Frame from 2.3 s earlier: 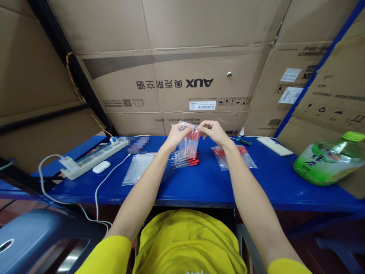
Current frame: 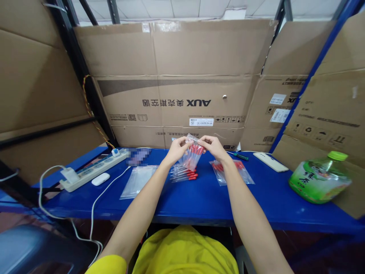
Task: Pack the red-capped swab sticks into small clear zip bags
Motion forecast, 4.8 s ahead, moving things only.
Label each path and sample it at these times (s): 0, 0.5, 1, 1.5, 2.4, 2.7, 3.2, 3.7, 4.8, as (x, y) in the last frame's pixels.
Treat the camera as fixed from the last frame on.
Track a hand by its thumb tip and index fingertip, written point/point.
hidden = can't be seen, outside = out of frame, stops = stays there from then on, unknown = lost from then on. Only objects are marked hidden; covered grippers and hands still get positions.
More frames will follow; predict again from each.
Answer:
clear zip bag of red-capped sticks: (192, 153) (191, 154) (210, 163) (225, 166) (232, 171) stops
clear zip bag: (139, 181) (139, 181) (139, 181) (149, 178) (153, 184) (166, 178) (191, 150) (180, 145) (185, 145)
left hand: (195, 142)/(193, 144) (194, 139)/(193, 145) (170, 137)/(171, 142) (144, 169)/(140, 166) (153, 169)/(151, 169) (161, 162)/(160, 164) (191, 137)/(191, 136) (191, 142)/(189, 145) (188, 147)/(188, 149)
right hand: (197, 142)/(199, 145) (197, 147)/(201, 149) (218, 156)/(219, 158) (228, 154)/(231, 160) (207, 153)/(204, 154) (184, 155)/(183, 154) (193, 138)/(189, 139) (190, 141)/(191, 143) (200, 146)/(201, 145)

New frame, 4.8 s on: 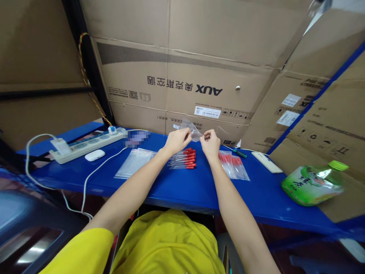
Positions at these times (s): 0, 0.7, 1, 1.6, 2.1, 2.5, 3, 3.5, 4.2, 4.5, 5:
clear zip bag: (191, 132) (194, 133) (196, 130) (181, 130) (176, 132) (170, 132) (169, 132) (163, 130) (176, 134) (176, 133) (168, 131)
red-capped swab stick: hidden hidden hidden hidden hidden hidden (185, 150) (188, 138) (182, 138) hidden hidden
left hand: (191, 136)/(190, 138) (198, 139)/(194, 143) (198, 136)/(193, 145) (184, 126)/(188, 125) (178, 126)/(182, 128) (171, 125)/(173, 127) (169, 125)/(171, 127) (161, 124)/(165, 126) (181, 129)/(183, 129) (181, 128)/(185, 128) (169, 125)/(170, 125)
right hand: (202, 137)/(204, 135) (200, 140)/(199, 136) (202, 138)/(203, 132) (186, 141)/(192, 131) (189, 139)/(185, 140) (191, 149)/(194, 151) (194, 151)/(194, 151) (195, 141)/(197, 141) (187, 140)/(186, 139) (187, 141)/(186, 140) (192, 144)/(188, 143)

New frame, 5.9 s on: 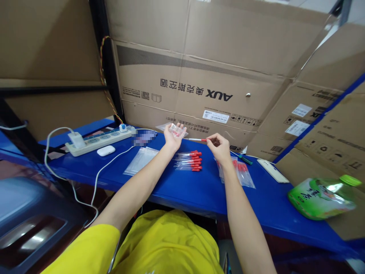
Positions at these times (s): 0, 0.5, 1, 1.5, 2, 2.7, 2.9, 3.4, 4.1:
clear zip bag: (173, 130) (181, 131) (184, 134) (186, 135) (179, 139) (177, 135) (173, 133) (180, 135) (188, 135)
red-capped swab stick: (197, 140) (186, 137) (186, 139) hidden hidden hidden hidden hidden hidden
red-capped swab stick: hidden hidden hidden hidden (188, 153) (190, 153) (196, 140) (186, 140) (190, 138)
left hand: (172, 124)/(174, 125) (181, 125)/(185, 124) (189, 131)/(192, 128) (192, 133)/(193, 129) (182, 133)/(182, 133) (178, 129)/(179, 128) (174, 126)/(174, 127) (181, 128)/(184, 128) (193, 135)/(193, 129)
right hand: (206, 141)/(206, 141) (191, 144)/(192, 143) (192, 146)/(190, 145) (194, 144)/(192, 144) (197, 153)/(198, 153) (200, 153)/(201, 153) (205, 143)/(207, 143) (191, 146)/(191, 144) (194, 142)/(196, 145)

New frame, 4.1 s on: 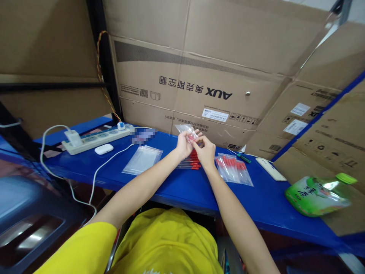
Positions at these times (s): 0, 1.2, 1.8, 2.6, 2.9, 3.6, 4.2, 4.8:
clear zip bag: (187, 133) (175, 132) (172, 130) (175, 131) (181, 132) (180, 131) (175, 129) (170, 128)
red-capped swab stick: hidden (191, 150) (194, 138) (183, 137) (183, 137) hidden hidden hidden
red-capped swab stick: hidden hidden hidden hidden hidden hidden (187, 152) (192, 138)
left hand: (192, 134)/(192, 128) (176, 126)/(177, 127) (170, 124)/(172, 124) (174, 125)/(176, 125) (185, 129)/(186, 127) (183, 129)/(184, 126) (177, 126)/(178, 124) (169, 124)/(170, 122)
right hand: (193, 141)/(195, 144) (200, 148)/(200, 148) (199, 140)/(199, 141) (189, 144)/(189, 142) (188, 144)/(185, 141) (196, 142)/(194, 142) (193, 156)/(195, 156) (199, 143)/(201, 144)

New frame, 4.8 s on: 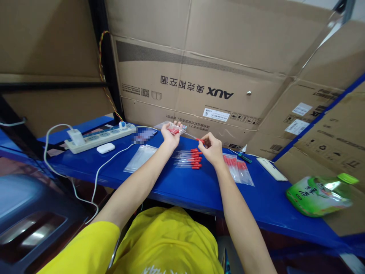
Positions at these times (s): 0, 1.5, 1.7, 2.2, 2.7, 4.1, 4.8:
clear zip bag: (171, 128) (190, 133) (194, 137) (195, 140) (197, 140) (198, 145) (200, 148)
left hand: (170, 124)/(171, 121) (195, 133)/(201, 129) (195, 134)/(197, 134) (198, 138)/(198, 137) (197, 133)/(189, 129) (202, 130)/(199, 132) (205, 131)/(201, 134)
right hand: (200, 142)/(202, 144) (202, 136)/(206, 138) (206, 134)/(210, 134) (205, 136)/(207, 135) (210, 133)/(211, 135) (203, 137)/(203, 133) (204, 138)/(202, 135)

